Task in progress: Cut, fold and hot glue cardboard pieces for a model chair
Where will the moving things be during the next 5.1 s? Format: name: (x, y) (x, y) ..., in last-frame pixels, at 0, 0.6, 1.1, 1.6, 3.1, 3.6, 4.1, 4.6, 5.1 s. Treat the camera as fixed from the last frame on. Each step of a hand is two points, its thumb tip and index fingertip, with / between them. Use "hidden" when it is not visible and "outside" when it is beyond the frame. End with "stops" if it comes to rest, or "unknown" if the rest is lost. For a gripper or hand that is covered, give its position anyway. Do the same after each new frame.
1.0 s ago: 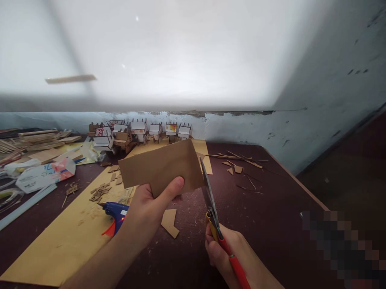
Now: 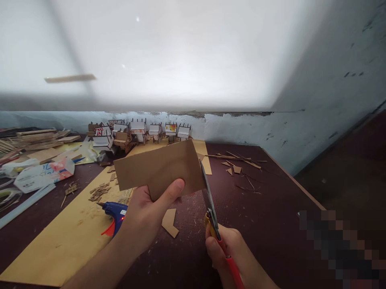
large notched cardboard sheet: (161, 169) (161, 169) (161, 169) (165, 172) (175, 179) (175, 179) (175, 179) (176, 180) (172, 177)
left hand: (185, 179)/(180, 186) (184, 177)/(180, 186) (185, 179)/(180, 186) (189, 184)/(181, 201) (195, 192)/(185, 217) (195, 191)/(185, 215) (196, 191)/(185, 216) (197, 192)/(185, 216) (191, 189)/(183, 213)
right hand: (205, 231)/(214, 254) (201, 229)/(216, 254) (196, 232)/(218, 253) (203, 232)/(210, 257) (199, 227)/(215, 247) (203, 222)/(215, 247) (204, 220)/(217, 248) (204, 220)/(219, 249) (206, 233)/(213, 257)

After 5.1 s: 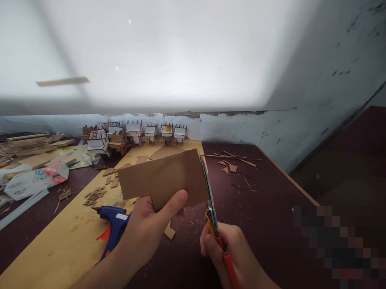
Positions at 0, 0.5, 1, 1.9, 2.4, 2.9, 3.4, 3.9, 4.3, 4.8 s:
large notched cardboard sheet: (166, 178) (171, 181) (179, 186) (178, 183) (178, 185) (188, 230) (199, 192) (191, 198) (194, 199) (196, 206)
red and yellow handled scissors: (213, 221) (215, 220) (222, 218) (239, 197) (244, 200) (242, 206) (260, 202) (252, 209) (260, 207) (269, 200)
left hand: (185, 190)/(178, 214) (190, 193)/(182, 214) (196, 198)/(186, 220) (194, 190)/(192, 210) (197, 197)/(202, 205) (196, 213)/(201, 197) (215, 227)/(215, 220) (203, 205)/(204, 203) (206, 208)/(210, 218) (207, 218)/(208, 215)
right hand: (200, 233)/(208, 257) (206, 230)/(208, 251) (207, 219)/(218, 249) (234, 177)/(227, 204) (239, 185)/(236, 202) (221, 199)/(222, 215) (222, 201)/(228, 208) (219, 213)/(208, 201) (226, 213)/(218, 211) (231, 200)/(231, 204)

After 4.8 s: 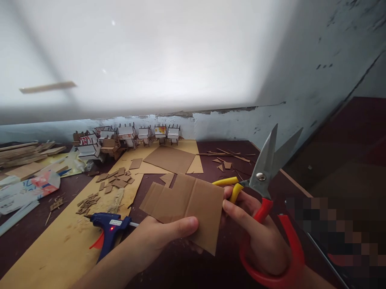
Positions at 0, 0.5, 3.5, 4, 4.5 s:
large notched cardboard sheet: (187, 206) (187, 206) (147, 179) (147, 178) (150, 179)
red and yellow handled scissors: (256, 194) (256, 194) hidden (199, 223) (199, 225)
left hand: (198, 217)/(201, 214) (200, 219)/(202, 224) (175, 180)/(176, 187) (164, 186)/(166, 188) (163, 188)/(160, 188)

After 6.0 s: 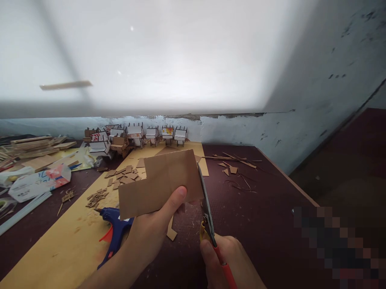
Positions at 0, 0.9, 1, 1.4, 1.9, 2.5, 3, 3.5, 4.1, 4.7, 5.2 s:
large notched cardboard sheet: (164, 182) (167, 187) (167, 187) (172, 191) (173, 191) (172, 191) (173, 192) (172, 186) (174, 191) (182, 194) (202, 198)
red and yellow handled scissors: (209, 226) (208, 225) (210, 224) (212, 223) (212, 224) (212, 224) (212, 224) (225, 206) (243, 193) (244, 195) (232, 193)
right hand: (192, 239)/(211, 271) (198, 238)/(203, 269) (199, 236)/(199, 263) (201, 231)/(201, 260) (200, 224)/(211, 266) (201, 221)/(212, 268) (197, 223)/(211, 264) (213, 203)/(220, 237) (241, 173)/(235, 198) (230, 184)/(231, 206) (225, 198)/(227, 200)

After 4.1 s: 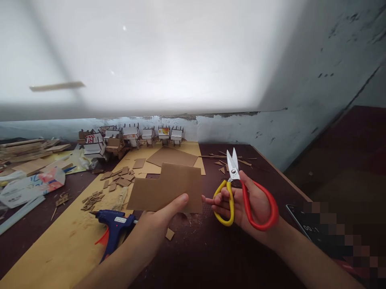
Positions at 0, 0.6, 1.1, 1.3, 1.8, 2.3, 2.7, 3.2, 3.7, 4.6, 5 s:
large notched cardboard sheet: (169, 190) (178, 193) (198, 196) (201, 196) (207, 199) (204, 209) (201, 222) (201, 233) (199, 233) (211, 203) (213, 200)
red and yellow handled scissors: (238, 190) (238, 192) (227, 190) (231, 196) (233, 197) stops
small L-shaped cardboard piece: (169, 234) (169, 234) (169, 234) (169, 234) (169, 234) (169, 234) hidden hidden hidden (168, 221) (176, 221)
left hand: (187, 192)/(194, 194) (193, 202)/(196, 204) (194, 210)/(194, 195) (192, 202)/(197, 195) (197, 202)/(198, 203) (192, 202)/(195, 208) (197, 200)/(193, 217) (195, 202)/(194, 206) (186, 189)/(182, 203) (170, 231)/(167, 215) (169, 234)/(177, 220)
right hand: (236, 170)/(230, 195) (225, 182)/(227, 203) (221, 196)/(223, 198) (225, 201)/(226, 198) (226, 203)/(230, 201) (221, 185)/(215, 201) (208, 206)/(207, 212) (205, 210)/(202, 213) (204, 212)/(198, 215) (215, 193)/(213, 202) (215, 191)/(213, 202)

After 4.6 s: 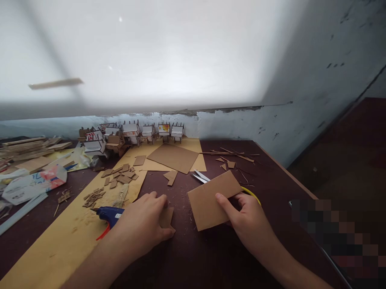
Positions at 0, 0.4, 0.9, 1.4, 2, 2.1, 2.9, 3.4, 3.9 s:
large notched cardboard sheet: (212, 200) (214, 197) (214, 195) (215, 194) (214, 192) (215, 192) (216, 194) stops
small L-shaped cardboard piece: (168, 218) (176, 218) (178, 218) (183, 194) (180, 192) stops
left hand: (170, 228)/(168, 212) (169, 230)/(178, 217) (171, 231)/(185, 216) (186, 207)/(191, 188) (187, 193)/(179, 204) (187, 193)/(179, 205) (186, 192)/(184, 203) (187, 194)/(186, 203) (179, 191)/(180, 196)
right hand: (215, 190)/(214, 199) (216, 188)/(214, 199) (217, 187)/(216, 199) (217, 187)/(215, 191) (214, 193)/(212, 194) (215, 193)/(213, 193) (215, 198)/(211, 192) (215, 198)/(211, 193) (213, 199)/(208, 193)

